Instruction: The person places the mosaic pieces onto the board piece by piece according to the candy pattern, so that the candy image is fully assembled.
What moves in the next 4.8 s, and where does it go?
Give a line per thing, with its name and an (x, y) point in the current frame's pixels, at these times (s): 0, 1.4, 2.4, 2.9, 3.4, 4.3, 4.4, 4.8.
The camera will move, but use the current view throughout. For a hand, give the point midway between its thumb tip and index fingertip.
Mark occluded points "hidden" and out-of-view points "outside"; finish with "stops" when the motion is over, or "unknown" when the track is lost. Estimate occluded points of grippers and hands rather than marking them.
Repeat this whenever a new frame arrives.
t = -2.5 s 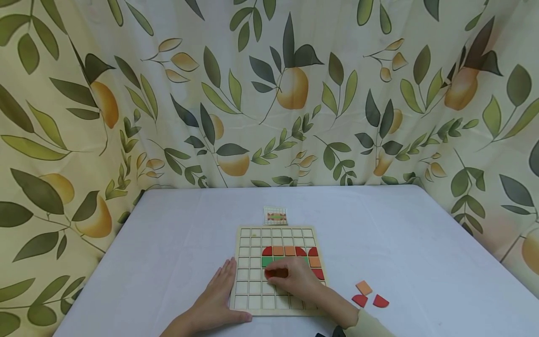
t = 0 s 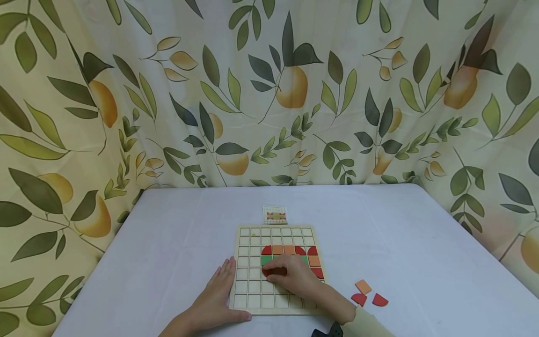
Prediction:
right hand: (274, 273) (278, 272) (314, 274) (341, 280) (364, 285) (384, 299) stops

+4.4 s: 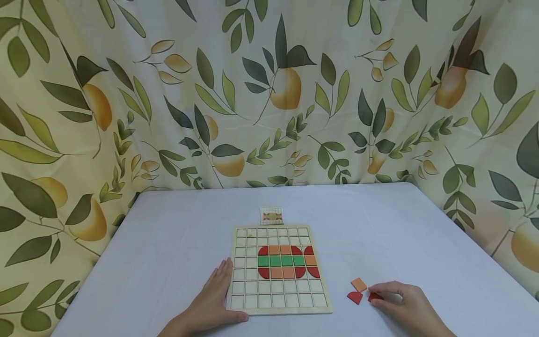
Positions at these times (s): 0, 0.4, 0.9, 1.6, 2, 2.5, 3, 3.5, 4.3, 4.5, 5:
red quarter-circle tile: (374, 297) (374, 296) (374, 288) (374, 282) (373, 280) (371, 278) (371, 275) (371, 274) (334, 257) (324, 254) (304, 250)
right hand: (379, 296) (379, 296) (379, 288) (384, 279) (380, 280) (378, 278) (379, 275) (377, 274) (340, 255) (330, 252) (309, 250)

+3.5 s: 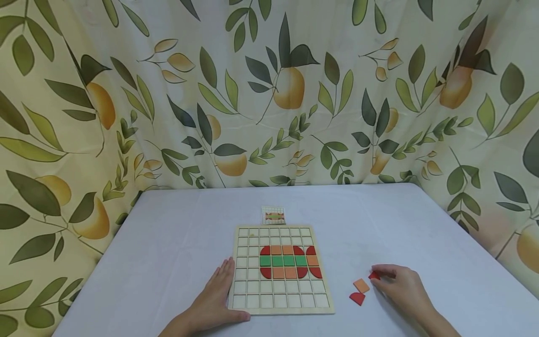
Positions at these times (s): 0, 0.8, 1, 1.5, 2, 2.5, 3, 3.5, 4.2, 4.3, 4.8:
red quarter-circle tile: (374, 275) (337, 258) (326, 255) (307, 250) (290, 250) (275, 248) (263, 250) (257, 249) stops
right hand: (380, 275) (343, 256) (333, 253) (311, 250) (296, 249) (281, 248) (268, 251) (262, 248) stops

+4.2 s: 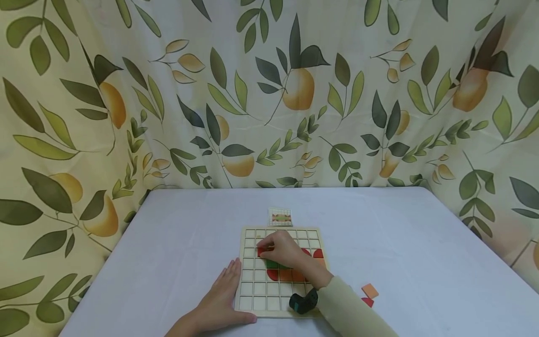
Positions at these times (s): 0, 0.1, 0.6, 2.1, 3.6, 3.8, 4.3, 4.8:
right hand: (267, 251) (266, 251) (265, 251) (298, 258) (352, 273) (359, 276) (373, 282) (371, 284)

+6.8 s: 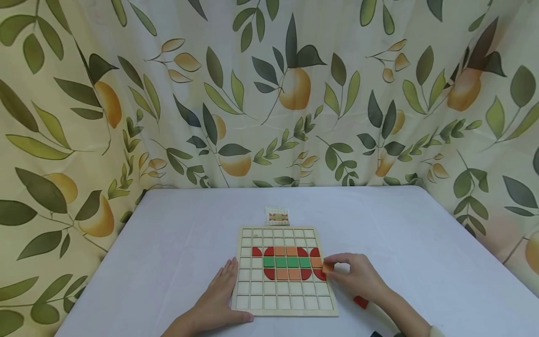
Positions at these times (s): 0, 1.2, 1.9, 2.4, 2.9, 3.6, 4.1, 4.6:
orange square tile: (328, 268) (293, 257) (282, 257) (276, 259) (264, 260) (260, 262) stops
right hand: (333, 267) (298, 257) (287, 258) (281, 257) (269, 257) (265, 261) stops

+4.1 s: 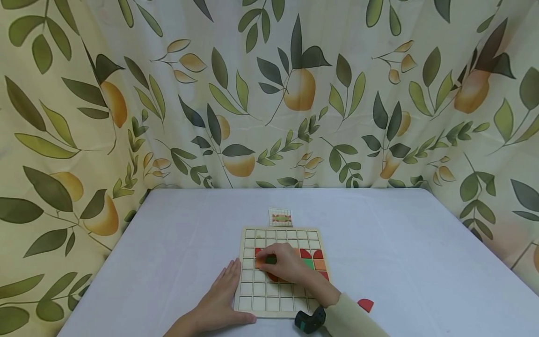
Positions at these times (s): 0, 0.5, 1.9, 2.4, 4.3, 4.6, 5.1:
red quarter-circle tile: (365, 304) (365, 304) (365, 304) (365, 304) (365, 302) (360, 298) (357, 293)
right hand: (266, 262) (265, 262) (299, 265) (322, 271) (369, 304) (363, 299) (359, 293)

